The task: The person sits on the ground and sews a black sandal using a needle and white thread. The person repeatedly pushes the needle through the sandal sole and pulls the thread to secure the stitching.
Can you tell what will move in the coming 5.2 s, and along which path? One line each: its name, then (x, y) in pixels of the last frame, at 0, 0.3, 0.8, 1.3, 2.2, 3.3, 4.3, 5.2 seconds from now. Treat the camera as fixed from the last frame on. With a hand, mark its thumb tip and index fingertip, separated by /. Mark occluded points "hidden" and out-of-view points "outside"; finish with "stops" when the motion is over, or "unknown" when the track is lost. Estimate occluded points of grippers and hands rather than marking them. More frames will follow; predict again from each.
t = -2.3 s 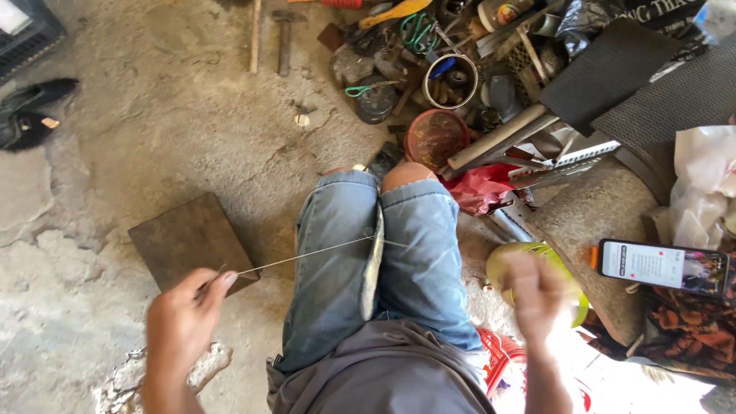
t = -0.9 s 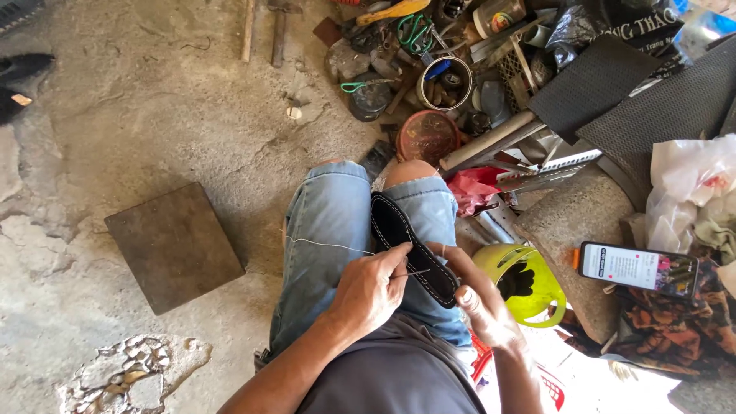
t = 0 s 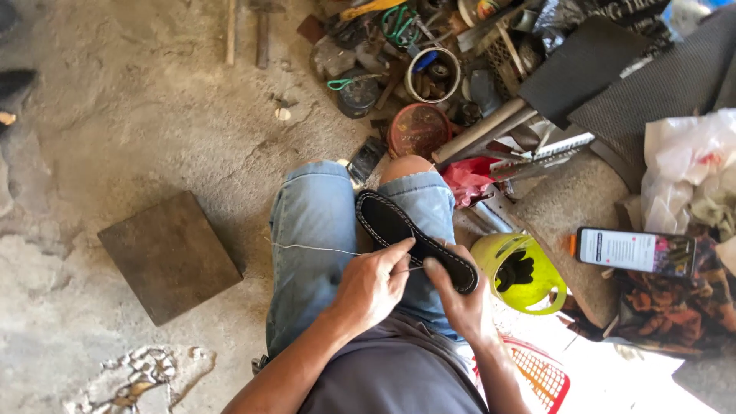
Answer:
black sandal sole with white stitching: (415, 240) (427, 238) (430, 234) (432, 233) (412, 235) (393, 248) (399, 245) (391, 238)
sewing awl needle: (412, 269) (378, 227) (417, 234) (416, 232) (404, 232) (381, 233) (385, 232) (302, 253)
white thread: (322, 250) (303, 247) (323, 246) (323, 245) (304, 238) (396, 241) (402, 250) (331, 235)
left hand: (405, 262)/(412, 241) (359, 254)/(368, 234) (391, 263)/(411, 236) (389, 263)/(410, 234) (374, 255)/(404, 232) (374, 236)/(378, 237) (379, 233)/(379, 236) (336, 272)/(289, 276)
right hand: (430, 263)/(430, 244) (444, 245)/(439, 268) (451, 243)/(448, 267) (449, 243)/(445, 274) (414, 267)/(418, 239) (401, 250)/(401, 247) (404, 240)/(400, 229) (412, 255)/(396, 246)

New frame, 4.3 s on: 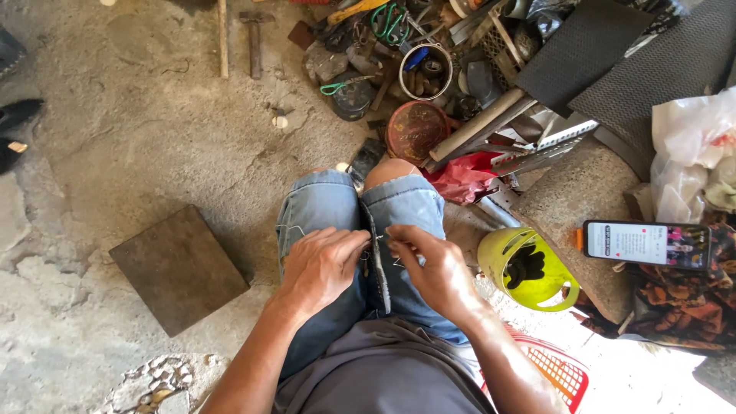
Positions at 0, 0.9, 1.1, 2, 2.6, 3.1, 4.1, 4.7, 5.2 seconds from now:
black sandal sole with white stitching: (378, 255) (368, 249) (368, 249) (402, 247) (404, 243) (402, 244) (395, 250) (401, 249) (410, 243)
sewing awl needle: (374, 238) (294, 264) (347, 254) (387, 259) (371, 262) (382, 274) (404, 297) (407, 297) (398, 241)
white thread: (393, 255) (321, 245) (308, 247) (317, 246) (324, 255) (345, 240) (315, 258) (316, 256) (307, 256)
left hand: (367, 240)/(369, 243) (329, 281)/(283, 287) (378, 276)/(337, 273) (395, 270)/(378, 289) (374, 301)/(358, 307) (322, 270)/(321, 238) (393, 275)/(395, 248) (398, 279)/(401, 250) (386, 270)/(389, 244)
right hand: (394, 244)/(390, 234) (403, 259)/(388, 251) (435, 276)/(429, 282) (432, 259)/(421, 259) (436, 261)/(443, 279) (436, 263)/(451, 284) (465, 253)/(441, 250) (451, 304)/(434, 282) (440, 253)/(438, 276)

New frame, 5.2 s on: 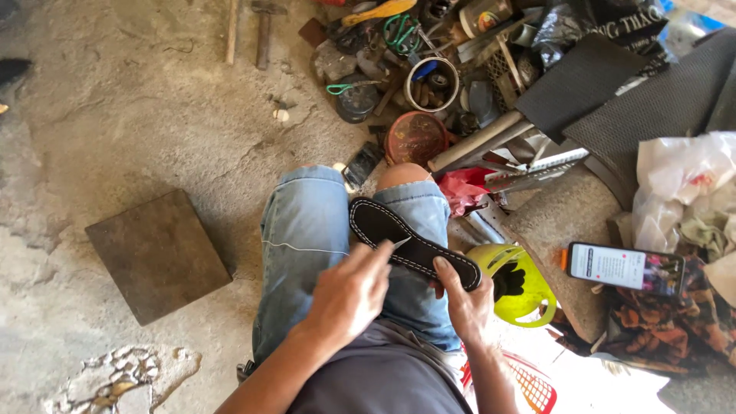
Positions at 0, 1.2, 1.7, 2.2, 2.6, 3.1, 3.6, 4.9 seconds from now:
black sandal sole with white stitching: (414, 245) (418, 243) (413, 250) (406, 251) (386, 267) (396, 259) (396, 255) (391, 266)
sewing awl needle: (400, 243) (411, 242) (396, 245) (405, 243) (374, 248) (369, 248) stops
white thread: (308, 250) (308, 251) (291, 243) (295, 243) (390, 248) (393, 250) (398, 248) (384, 247)
left hand: (386, 270)/(391, 245) (386, 276)/(406, 251) (369, 267)/(395, 247) (382, 267)/(406, 243) (349, 258)/(372, 245) (355, 256)/(368, 254) (355, 257)/(363, 243) (347, 265)/(361, 244)
right hand: (439, 258)/(436, 281) (442, 252)/(435, 260) (418, 276)/(421, 251) (417, 278)/(421, 251) (452, 256)/(460, 261) (405, 265)/(399, 264) (424, 255)/(428, 259) (385, 264)/(384, 231)

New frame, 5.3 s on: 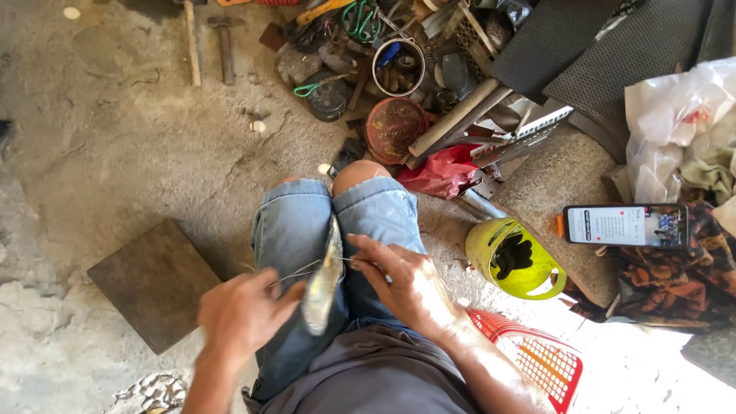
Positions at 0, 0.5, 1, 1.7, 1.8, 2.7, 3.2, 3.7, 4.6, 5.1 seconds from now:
black sandal sole with white stitching: (325, 274) (325, 274) (362, 252) (370, 260) (371, 259) (366, 251) (374, 254) (374, 256) (380, 244) (383, 240)
sewing awl needle: (287, 277) (326, 265) (364, 256) (360, 266) (367, 269) (377, 292) (383, 305) (376, 307) (388, 292) (376, 244)
white thread: (311, 268) (334, 257) (273, 273) (284, 269) (286, 270) (312, 252) (289, 269) (290, 270) (287, 269) (283, 268)
left hand: (308, 286)/(270, 300) (363, 286)/(318, 285) (360, 259)/(358, 249) (364, 277)/(348, 305) (356, 261)/(344, 285) (271, 287)/(269, 258) (372, 282)/(374, 285) (368, 287)/(379, 269) (374, 287)/(389, 259) (358, 280)/(369, 248)
right hand: (356, 265)/(352, 237) (425, 303)/(415, 305) (398, 264)/(384, 246) (399, 269)/(395, 280) (403, 270)/(403, 285) (403, 264)/(419, 284) (406, 310)/(419, 261) (521, 232)/(507, 261) (414, 263)/(416, 274) (418, 247)/(406, 262)

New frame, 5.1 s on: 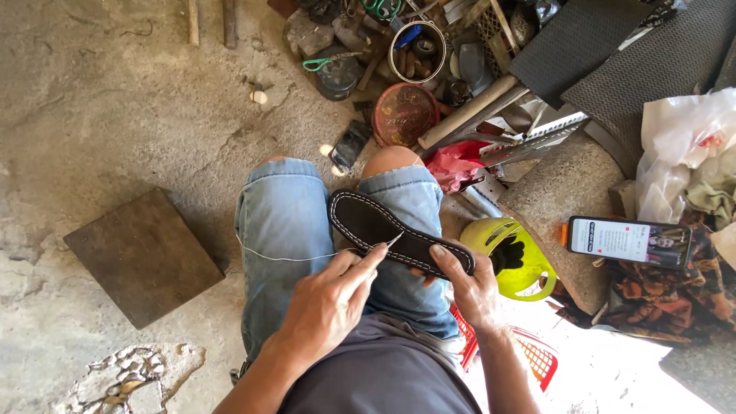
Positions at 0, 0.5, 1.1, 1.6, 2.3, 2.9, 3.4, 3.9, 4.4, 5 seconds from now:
black sandal sole with white stitching: (400, 238) (401, 234) (393, 240) (390, 251) (372, 262) (363, 265) (347, 268) (376, 256) (382, 258) (388, 256)
sewing awl needle: (392, 241) (399, 238) (391, 238) (392, 239) (366, 251) (358, 254) (276, 282) (374, 272) (379, 282) (374, 239)
white thread: (293, 259) (293, 256) (274, 243) (273, 243) (386, 264) (372, 257) (311, 263) (290, 264) (298, 263) (280, 264)
left hand: (370, 277)/(385, 244) (370, 274)/(394, 242) (362, 270)/(389, 239) (362, 262)/(389, 237) (358, 258)/(362, 259) (354, 267)/(353, 258) (306, 299)/(257, 310) (392, 280)/(367, 271) (391, 306)/(383, 311) (373, 249)/(374, 245)
right hand: (435, 247)/(419, 260) (434, 249)/(416, 255) (408, 274)/(413, 243) (399, 306)/(411, 248) (412, 285)/(404, 293) (385, 274)/(382, 244) (382, 289)/(375, 280) (406, 294)/(411, 242) (418, 276)/(395, 253) (430, 273)/(422, 288)

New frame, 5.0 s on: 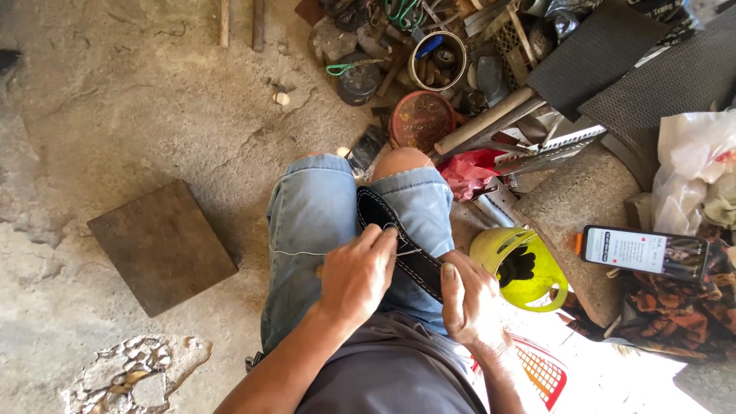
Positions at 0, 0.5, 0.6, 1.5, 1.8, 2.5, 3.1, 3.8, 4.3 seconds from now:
black sandal sole with white stitching: (408, 250) (403, 242) (400, 242) (407, 246) (407, 246) (416, 239) (418, 237) (404, 240) (396, 252)
sewing awl needle: (393, 233) (220, 263) (239, 267) (403, 302) (410, 301) (404, 240) (424, 243) (404, 243) (400, 246)
white thread: (301, 253) (314, 249) (316, 245) (321, 245) (323, 249) (315, 247) (318, 245) (325, 242) (315, 241)
left hand: (392, 244)/(394, 239) (223, 270)/(222, 262) (257, 265)/(258, 242) (397, 291)/(406, 259) (405, 290)/(410, 260) (380, 278)/(391, 241) (393, 280)/(416, 245) (373, 273)/(403, 243) (367, 267)/(393, 245)
right hand: (449, 267)/(439, 283) (441, 265)/(436, 279) (441, 263)/(438, 281) (533, 255)/(502, 242) (446, 278)/(432, 252) (451, 251)/(441, 261) (452, 254)/(444, 250) (412, 274)/(422, 249) (468, 282)/(447, 286)

